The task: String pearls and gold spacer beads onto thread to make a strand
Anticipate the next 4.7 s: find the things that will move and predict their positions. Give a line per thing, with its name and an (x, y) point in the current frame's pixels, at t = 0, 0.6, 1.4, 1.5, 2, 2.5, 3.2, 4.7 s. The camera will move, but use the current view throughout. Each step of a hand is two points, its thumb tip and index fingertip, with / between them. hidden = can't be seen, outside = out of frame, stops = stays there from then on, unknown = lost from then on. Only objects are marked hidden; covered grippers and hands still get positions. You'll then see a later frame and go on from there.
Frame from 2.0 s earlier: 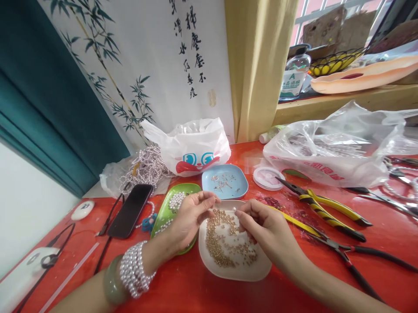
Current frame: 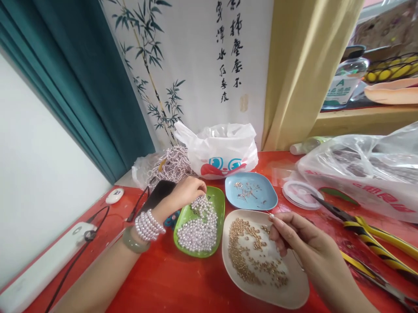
clear beading thread with beads: (270, 216) (268, 221) (266, 227) (266, 227) (265, 227) (263, 229) (262, 226) (272, 218)
white pearl bead: hidden (234, 201) (246, 214) (245, 214) (248, 217) (247, 213) (248, 217) hidden
left hand: (202, 193)/(207, 195) (234, 203)/(234, 200) (247, 217)/(244, 213) (247, 217)/(244, 214) (249, 221)/(247, 217) (247, 215)/(245, 210) (251, 219)/(246, 215) (246, 239)/(246, 247)
right hand: (272, 218)/(274, 232) (272, 223)/(277, 240) (271, 231)/(274, 245) (271, 230)/(274, 245) (270, 231)/(271, 244) (267, 232)/(269, 245) (268, 231)/(268, 241) (278, 223)/(277, 235)

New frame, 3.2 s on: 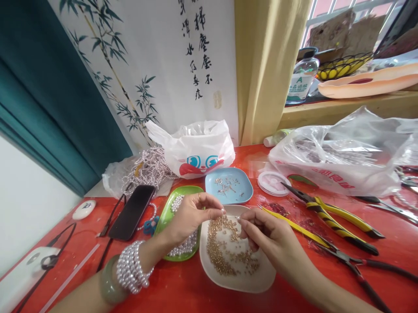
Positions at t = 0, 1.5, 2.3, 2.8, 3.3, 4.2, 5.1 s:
clear beading thread with beads: (238, 218) (245, 209) (242, 210) (243, 209) (241, 210) (240, 218) (239, 219)
left hand: (226, 213)/(222, 210) (225, 233)/(225, 240) (218, 224)/(224, 230) (218, 234)/(221, 242) (222, 224)/(225, 226) (220, 225)/(226, 225) (219, 227)/(222, 231)
right hand: (243, 222)/(243, 232) (250, 213)/(250, 225) (248, 216)/(247, 224) (248, 214)/(248, 224) (246, 215)/(246, 224) (247, 225)/(249, 238) (246, 224)/(248, 235)

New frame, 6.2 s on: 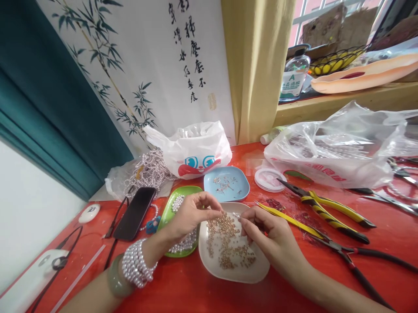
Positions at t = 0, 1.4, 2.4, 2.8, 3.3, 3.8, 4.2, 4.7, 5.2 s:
clear beading thread with beads: (237, 216) (238, 218) (238, 218) (239, 219) (238, 220) (233, 217) (240, 202) stops
left hand: (224, 215)/(219, 210) (221, 210)/(219, 208) (222, 210)/(219, 208) (221, 210)/(219, 208) (222, 211)/(219, 209) (223, 214)/(223, 206) (214, 202)/(215, 206) (209, 225)/(210, 226) (184, 205)/(189, 207)
right hand: (242, 220)/(243, 231) (244, 222)/(245, 234) (244, 222)/(244, 234) (243, 223)/(244, 233) (243, 223)/(243, 233) (239, 220)/(239, 228) (243, 208)/(244, 221) (243, 205)/(244, 216) (243, 206)/(245, 218)

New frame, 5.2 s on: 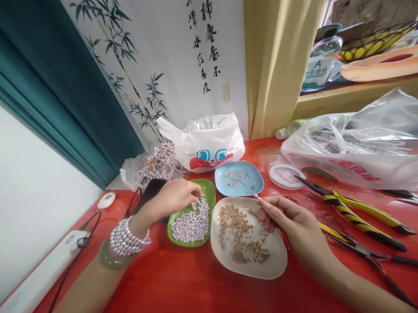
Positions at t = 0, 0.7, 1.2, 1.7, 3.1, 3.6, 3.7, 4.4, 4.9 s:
clear beading thread with beads: (257, 197) (255, 197) (254, 215) (254, 216) (251, 218) (250, 217) stops
left hand: (196, 198)/(201, 200) (199, 202)/(200, 204) (230, 204)/(229, 201) (233, 206)/(232, 201) (236, 206)/(234, 203) stops
right hand: (261, 202)/(261, 214) (259, 203)/(261, 215) (256, 219)/(258, 231) (258, 219)/(259, 231) (256, 224)/(255, 233) (255, 223)/(255, 232) stops

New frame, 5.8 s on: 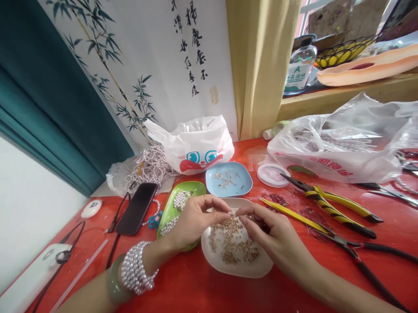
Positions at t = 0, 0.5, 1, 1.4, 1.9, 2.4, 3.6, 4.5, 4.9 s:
clear beading thread with beads: (235, 215) (235, 221) (239, 211) (238, 197) (245, 205) (242, 205) (241, 207) (242, 214) (244, 214)
left hand: (231, 215)/(229, 212) (235, 222)/(236, 221) (233, 211)/(241, 210) (203, 166)/(207, 170) (174, 152)/(176, 151) (180, 160)/(170, 151) (231, 178)/(235, 178) (242, 215)/(247, 214) (241, 214)/(241, 212)
right hand: (242, 219)/(236, 221) (240, 222)/(237, 232) (238, 209)/(238, 228) (248, 213)/(249, 225) (261, 213)/(262, 225) (257, 207)/(257, 219) (242, 215)/(244, 225) (245, 218)/(248, 230) (255, 227)/(255, 235)

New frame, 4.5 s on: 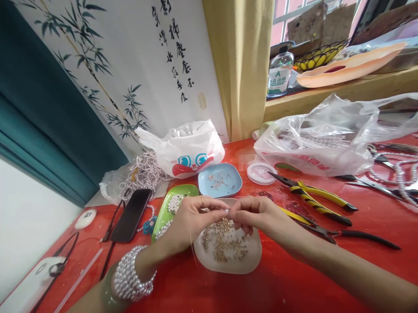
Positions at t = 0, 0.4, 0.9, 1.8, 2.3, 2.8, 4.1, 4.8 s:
clear beading thread with beads: (228, 211) (229, 211) (230, 212) (229, 212) (230, 211) (230, 212) (231, 220) (232, 214)
left hand: (228, 212)/(232, 211) (227, 211)/(227, 209) (228, 214)/(228, 212) (226, 212)/(228, 211) (227, 212)/(229, 209) (223, 212)/(227, 213) (226, 219)/(233, 222) (226, 214)/(230, 212)
right hand: (230, 215)/(233, 225) (238, 222)/(239, 229) (240, 225)/(241, 232) (235, 218)/(236, 224) (235, 215)/(237, 220) (236, 214)/(238, 222) (237, 222)/(237, 225) (235, 212)/(235, 214)

